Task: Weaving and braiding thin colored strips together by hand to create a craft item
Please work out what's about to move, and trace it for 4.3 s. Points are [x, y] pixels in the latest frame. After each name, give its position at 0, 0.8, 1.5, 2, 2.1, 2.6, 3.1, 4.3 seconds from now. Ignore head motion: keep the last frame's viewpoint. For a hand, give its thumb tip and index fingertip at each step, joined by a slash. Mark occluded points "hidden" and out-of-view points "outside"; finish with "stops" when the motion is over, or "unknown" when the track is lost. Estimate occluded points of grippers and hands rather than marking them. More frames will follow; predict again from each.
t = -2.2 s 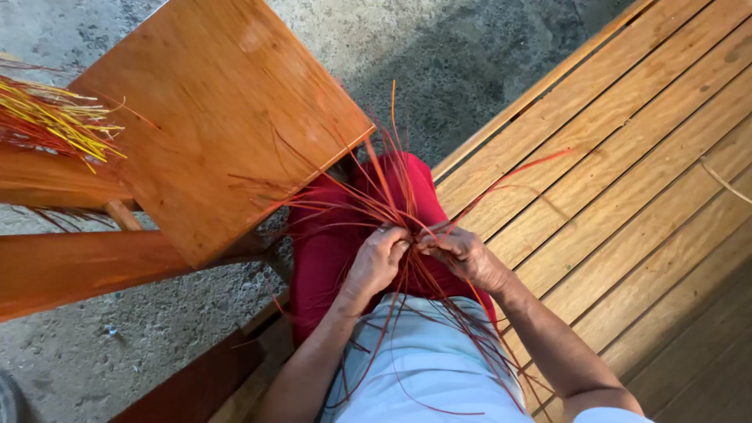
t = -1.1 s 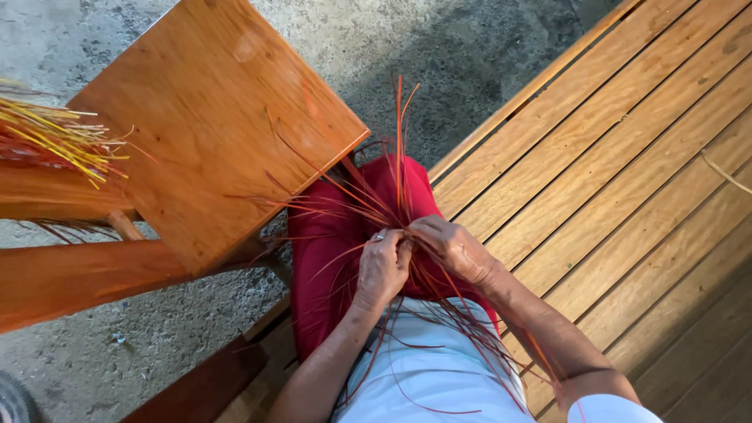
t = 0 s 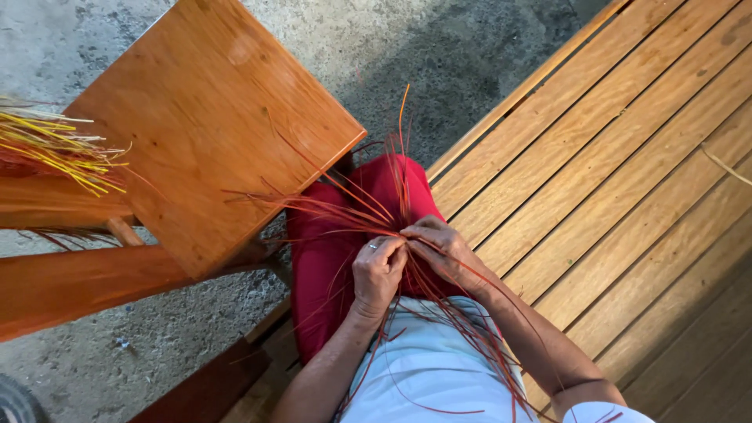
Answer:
right hand: [410, 244]/[404, 234] [429, 256]/[414, 248] [418, 235]/[408, 234] [414, 240]/[410, 235] [415, 240]/[409, 235] [416, 243]/[408, 238] [413, 245]/[409, 239] [428, 244]/[417, 239]

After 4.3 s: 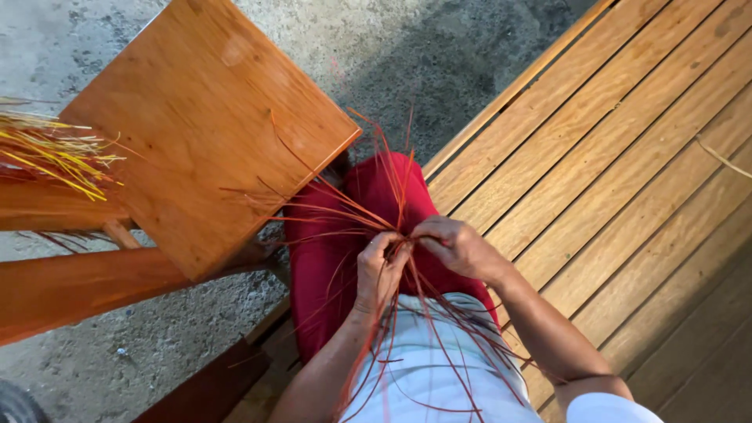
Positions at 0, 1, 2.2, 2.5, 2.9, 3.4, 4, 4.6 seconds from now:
right hand: [423, 241]/[412, 235] [391, 298]/[384, 283] [409, 249]/[403, 241] [405, 249]/[402, 244] [410, 243]/[408, 245] [406, 246]/[409, 247] [405, 251]/[397, 240] [409, 246]/[408, 244]

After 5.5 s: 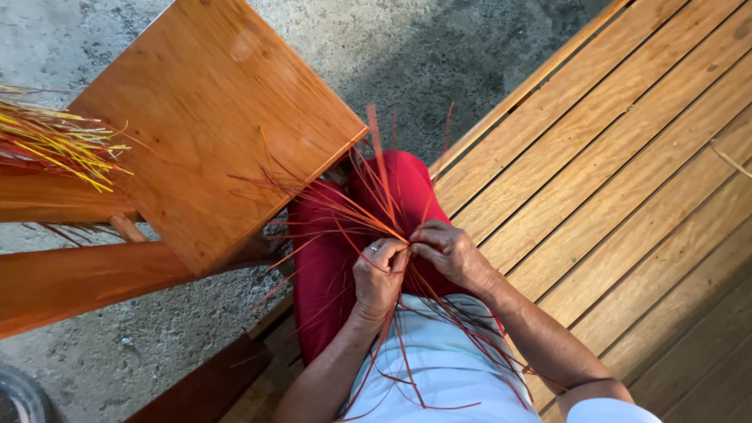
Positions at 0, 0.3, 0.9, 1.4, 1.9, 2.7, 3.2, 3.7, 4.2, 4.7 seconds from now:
left hand: [407, 249]/[407, 252] [408, 251]/[407, 248] [411, 254]/[406, 248] [405, 248]/[404, 243] [402, 249]/[406, 241] [407, 241]/[402, 238] [407, 243]/[403, 242] [414, 249]/[402, 245] [409, 245]/[403, 241] [402, 234]/[397, 239]
right hand: [416, 246]/[412, 242] [419, 252]/[414, 250] [416, 246]/[405, 242] [416, 242]/[408, 238] [412, 241]/[409, 234] [429, 323]/[429, 321] [406, 280]/[397, 262] [453, 284]/[441, 280] [414, 241]/[407, 237] [392, 304]/[388, 299]

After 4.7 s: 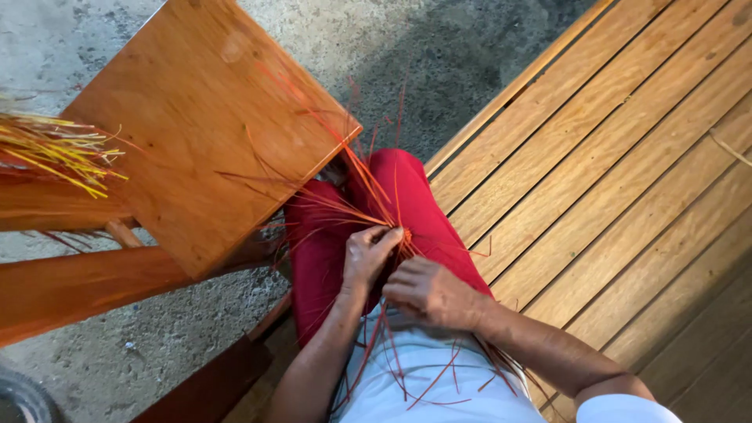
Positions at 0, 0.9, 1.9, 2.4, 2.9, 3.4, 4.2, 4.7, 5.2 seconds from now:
left hand: [401, 232]/[397, 237] [399, 243]/[399, 238] [408, 248]/[402, 242] [406, 248]/[404, 240] [401, 252]/[400, 239] stops
right hand: [391, 301]/[387, 297] [412, 241]/[404, 234] [409, 236]/[408, 238] [421, 253]/[410, 252] [404, 245]/[398, 238] [418, 245]/[410, 242] [407, 241]/[395, 236] stops

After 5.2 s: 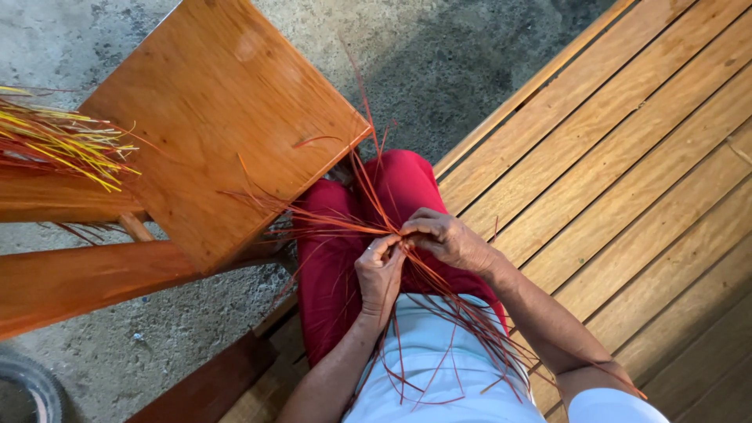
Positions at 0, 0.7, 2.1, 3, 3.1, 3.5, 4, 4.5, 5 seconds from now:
right hand: [410, 241]/[402, 235] [415, 237]/[406, 236] [424, 279]/[400, 265] [570, 306]/[555, 299] [469, 253]/[454, 250] [431, 237]/[422, 232] [421, 249]/[420, 238] [418, 233]/[417, 239] [418, 237]/[420, 234]

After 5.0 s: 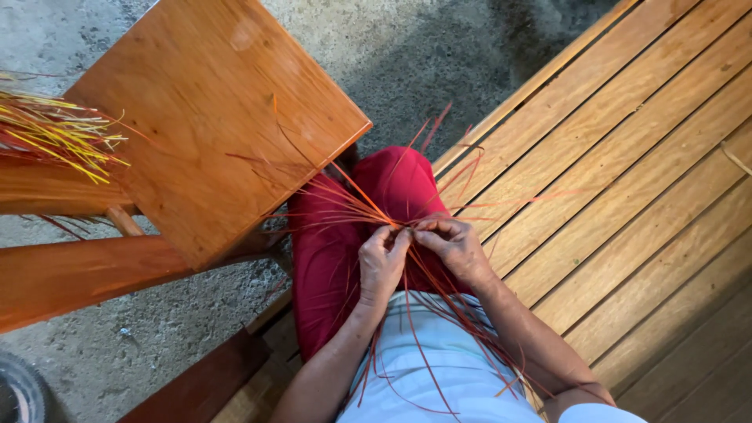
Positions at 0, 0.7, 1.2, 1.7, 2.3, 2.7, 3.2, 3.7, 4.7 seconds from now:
right hand: [414, 236]/[416, 233] [394, 278]/[389, 275] [427, 249]/[414, 236] [405, 239]/[401, 233] [407, 237]/[405, 235] [423, 228]/[418, 230] [424, 237]/[419, 224] [430, 239]/[417, 230] [425, 242]/[411, 234]

